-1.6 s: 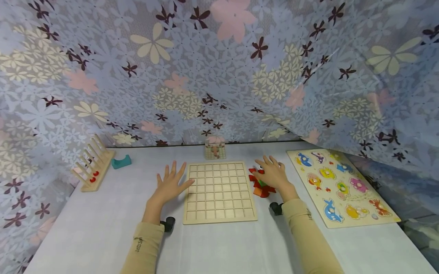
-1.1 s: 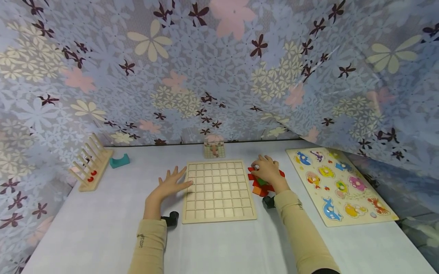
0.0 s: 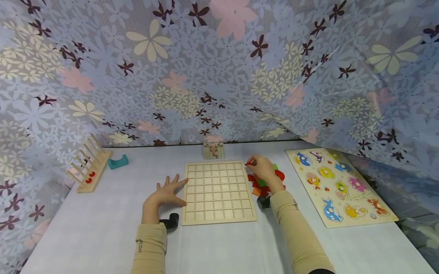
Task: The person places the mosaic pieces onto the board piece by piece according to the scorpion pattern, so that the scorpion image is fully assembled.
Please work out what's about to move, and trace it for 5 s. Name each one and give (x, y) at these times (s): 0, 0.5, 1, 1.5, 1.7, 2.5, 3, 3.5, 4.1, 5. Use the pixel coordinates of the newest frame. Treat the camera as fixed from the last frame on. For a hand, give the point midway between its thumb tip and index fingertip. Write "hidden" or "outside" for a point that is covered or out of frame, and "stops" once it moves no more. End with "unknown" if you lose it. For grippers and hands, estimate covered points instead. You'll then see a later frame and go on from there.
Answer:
red quarter-circle tile: (248, 164) (242, 168) (239, 172) stops
green square tile: hidden (272, 175) (272, 175) (272, 175) (272, 175) (272, 175) (272, 175) (269, 173) (254, 166) (231, 170)
right hand: (252, 164) (246, 166) (244, 169) (245, 167) (251, 166) (268, 169) (273, 174) (274, 173) (259, 165) (237, 168)

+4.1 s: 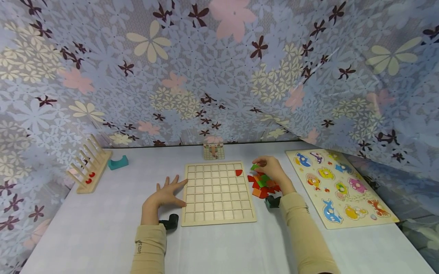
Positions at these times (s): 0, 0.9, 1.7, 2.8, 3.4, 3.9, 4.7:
green square tile: (254, 167) (231, 171) stops
red quarter-circle tile: (250, 179) (250, 179) (250, 179) (250, 179) (251, 176) (248, 166) (234, 165)
right hand: (259, 165) (237, 168) (237, 171) (255, 176) (256, 176) (252, 168) (239, 162)

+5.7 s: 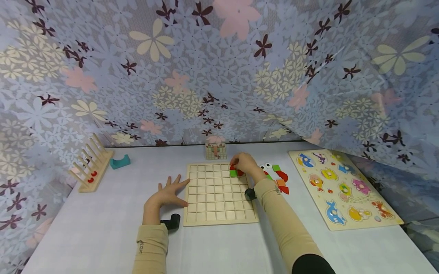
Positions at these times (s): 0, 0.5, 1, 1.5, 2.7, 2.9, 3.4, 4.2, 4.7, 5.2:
white eye tile: (263, 167) (263, 167) (263, 167) (263, 167) (264, 168) (264, 167) (261, 164) (250, 164) (236, 163) (226, 165)
right hand: (238, 165) (239, 164) (251, 163) (261, 164) (267, 167) (267, 166) (265, 160) (254, 162) (241, 160) (232, 162)

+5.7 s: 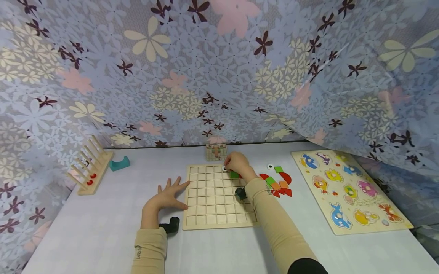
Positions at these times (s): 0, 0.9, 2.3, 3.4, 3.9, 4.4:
red quarter-circle tile: (263, 176) (263, 176) (263, 176) (263, 170) (256, 166) (248, 167)
right hand: (230, 167) (237, 163) (269, 173) (268, 170) (261, 164) (252, 164)

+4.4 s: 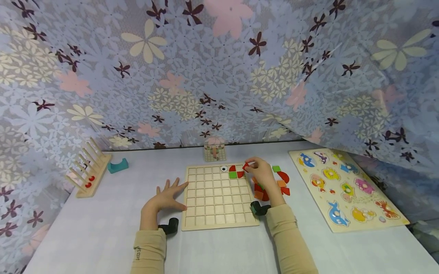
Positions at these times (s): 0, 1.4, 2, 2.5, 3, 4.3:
red quarter-circle tile: (246, 167) (224, 176) stops
orange square tile: (257, 180) (257, 180) (257, 180) (257, 180) (257, 180) (241, 174)
right hand: (250, 164) (229, 175) (235, 170) (253, 168) (261, 174) (250, 171)

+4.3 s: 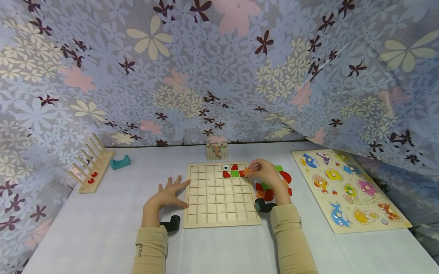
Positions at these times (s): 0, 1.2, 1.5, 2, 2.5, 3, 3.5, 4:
orange square tile: (244, 174) (218, 173) stops
right hand: (253, 171) (225, 170) (225, 172) (225, 172) (235, 167) (255, 166) (273, 164) (281, 171)

